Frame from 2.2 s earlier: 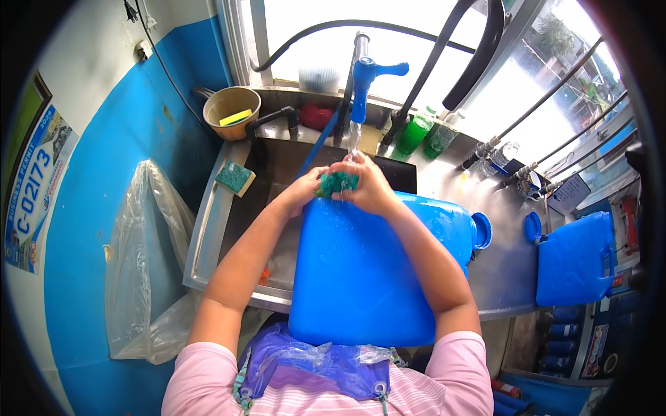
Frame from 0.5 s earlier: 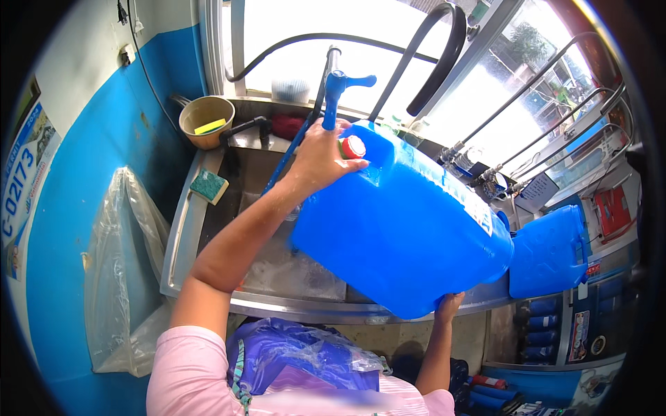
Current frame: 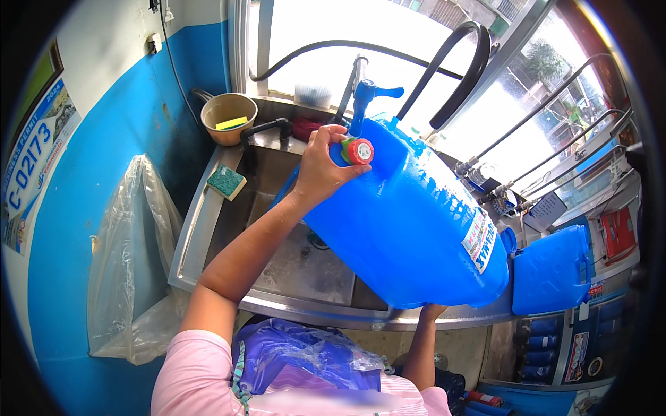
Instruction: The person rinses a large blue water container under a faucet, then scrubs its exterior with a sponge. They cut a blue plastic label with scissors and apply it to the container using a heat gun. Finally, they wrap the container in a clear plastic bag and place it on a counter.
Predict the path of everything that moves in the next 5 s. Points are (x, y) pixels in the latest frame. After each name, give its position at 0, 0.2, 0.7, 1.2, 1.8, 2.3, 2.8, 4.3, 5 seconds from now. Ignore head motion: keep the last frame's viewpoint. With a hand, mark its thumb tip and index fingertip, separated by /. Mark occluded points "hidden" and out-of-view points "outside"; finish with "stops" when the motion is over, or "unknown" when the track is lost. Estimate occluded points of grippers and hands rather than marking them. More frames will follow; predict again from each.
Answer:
large blue water container with red spigot: (408, 216) (409, 217) (403, 218) (350, 228) (331, 211) (292, 226) (307, 224) (292, 226) (274, 226)
left hand: (368, 168)/(343, 131) (370, 168)/(344, 130) (341, 184)/(334, 159) (278, 194)/(275, 210) (260, 198)/(265, 186) (331, 222)/(331, 207) (293, 224)/(307, 213) (272, 215)/(260, 198) (276, 219)/(271, 207)
right hand: (440, 284)/(445, 279) (441, 283)/(445, 277) (444, 280)/(452, 273) (410, 265)/(413, 256) (384, 214)/(386, 200) (320, 201)/(306, 186) (422, 228)/(419, 224) outside unknown

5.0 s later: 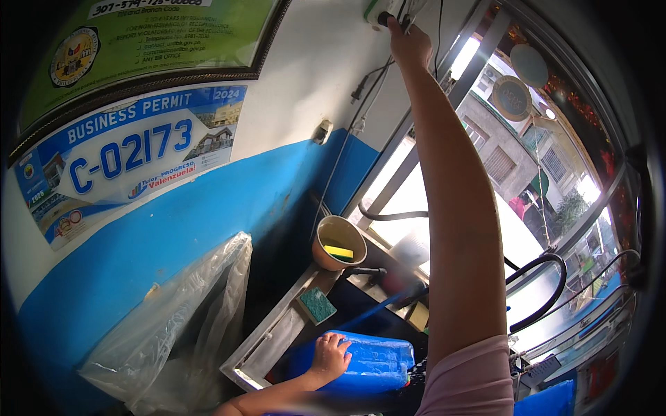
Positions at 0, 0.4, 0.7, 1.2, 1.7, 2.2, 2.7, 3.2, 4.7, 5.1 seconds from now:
large blue water container with red spigot: (356, 364) (361, 363) (365, 365) (358, 368) (378, 376) (393, 361) (371, 360) (377, 373) (386, 359) (352, 360)
left hand: (349, 355)/(349, 343) (345, 351)/(344, 339) (340, 347)/(340, 336) (329, 349)/(298, 331) (353, 354)/(331, 330) (386, 318)/(374, 305) (336, 337)/(310, 320) (343, 355)/(319, 330) (357, 338)/(333, 315) (303, 349)/(282, 329)
right hand: (383, 21)/(396, 24) (455, 278)/(468, 251) (464, 320)/(489, 298) (404, 354)/(392, 353) (416, 377)/(398, 376) (427, 377)/(410, 374) (415, 342)/(397, 344) (419, 376)/(396, 373) (425, 349)/(406, 350) (397, 339)/(383, 340)

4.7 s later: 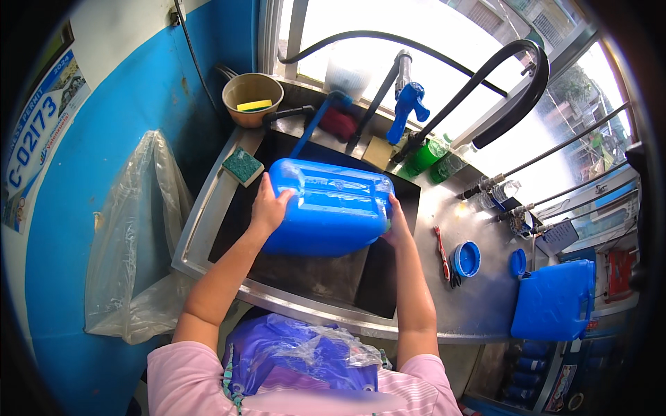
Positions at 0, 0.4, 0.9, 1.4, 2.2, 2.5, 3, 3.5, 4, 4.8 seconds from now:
large blue water container with red spigot: (327, 208) (285, 217) (335, 241) (343, 222) (327, 219) (329, 220) (323, 219) (319, 217) (203, 246) (203, 246)
left hand: (291, 189)/(263, 172) (237, 218)/(219, 205) (294, 228)/(276, 195) (330, 179)/(323, 156) (302, 181)/(290, 162) (303, 181)/(290, 163) (299, 162)/(295, 143) (296, 204)/(279, 165) (257, 108)/(257, 84) unknown
right hand: (392, 193)/(374, 198) (349, 184)/(341, 190) (397, 258)/(381, 252) (405, 256)/(388, 245) (398, 235)/(383, 231) (399, 236)/(384, 230) (396, 236)/(382, 229) (385, 233)/(372, 230) (302, 170)/(301, 139) unknown

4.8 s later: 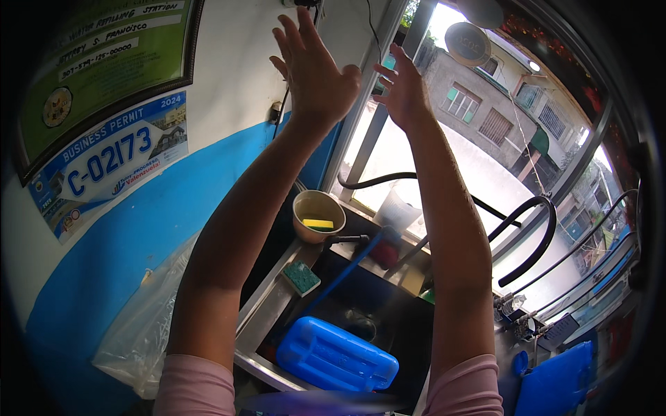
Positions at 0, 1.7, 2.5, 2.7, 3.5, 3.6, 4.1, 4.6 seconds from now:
large blue water container with red spigot: (335, 357) (388, 362) (434, 376) (436, 375) (459, 344) (464, 341) (467, 350) (480, 347)
left hand: (344, 66)/(296, 15) (453, 290)/(458, 260) (403, 283)/(419, 300) (419, 283)/(421, 297) (425, 286)/(426, 295) (424, 284)/(428, 291) (411, 313)/(412, 312) (424, 289)/(430, 295)
right hand: (401, 48)/(394, 53) (446, 408)/(429, 394) outside outside (471, 408)/(458, 407) (479, 404)/(464, 402) (492, 408)/(481, 405) (500, 400)/(491, 392)

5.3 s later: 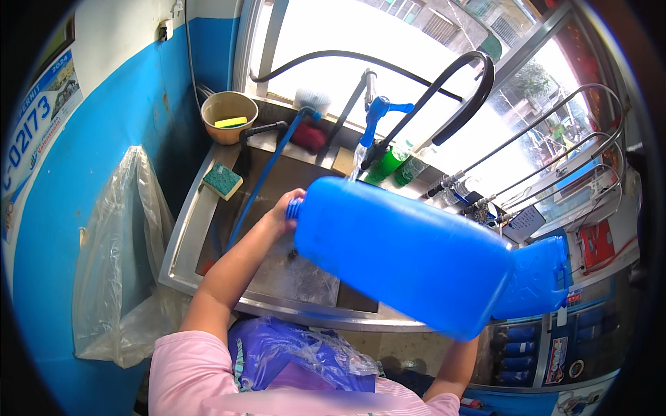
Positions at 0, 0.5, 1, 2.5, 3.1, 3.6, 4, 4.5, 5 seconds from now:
large blue water container with red spigot: (401, 255) (376, 246) (292, 212) (388, 259) (356, 230) (318, 225) (350, 227) (445, 225) (491, 268)
left hand: (310, 192)/(318, 200) (300, 221)/(294, 222) (224, 247)/(221, 241) (350, 168)/(357, 168) (274, 171)/(272, 162) (224, 206)/(227, 195) (290, 137)/(306, 112) (394, 116)/(388, 108) (444, 263)/(453, 246)
right hand: (487, 272)/(477, 257) (492, 236)/(477, 219) (382, 170)/(377, 161) (436, 331)/(434, 322) (405, 276)/(412, 274) (363, 232)/(361, 232) (417, 236)/(419, 229) (515, 263)/(521, 261) (549, 242)/(555, 236)

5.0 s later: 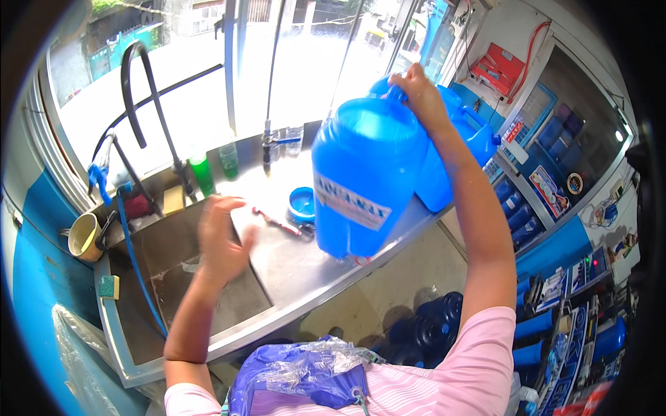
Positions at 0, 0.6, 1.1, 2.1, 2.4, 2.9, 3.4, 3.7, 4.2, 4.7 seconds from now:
large blue water container with red spigot: (369, 175) (426, 174) (429, 162) (431, 175) stops
round blue container lid: (303, 204) (303, 204) (332, 175) hidden hidden hidden hidden hidden hidden hidden
blue printed plastic seal label: hidden hidden hidden hidden hidden (551, 350) (570, 329) (514, 301) (491, 298) (478, 235)
left hand: (249, 226)/(239, 205) (396, 249)/(379, 210) (315, 185)/(319, 186) (489, 289)/(492, 289) (496, 310)/(497, 310) (494, 308)/(494, 309) (504, 306)/(508, 306) (507, 305)/(508, 304) (494, 289)/(492, 294) (476, 230)/(476, 231)
right hand: (392, 97)/(393, 84) (471, 167)/(476, 139) (461, 181)/(471, 151) (546, 351)/(549, 350) (560, 342)/(562, 340) (550, 351)/(551, 352) (569, 328)/(569, 330) (512, 303)/(515, 304) (492, 302)/(493, 301) (482, 234)/(482, 234)

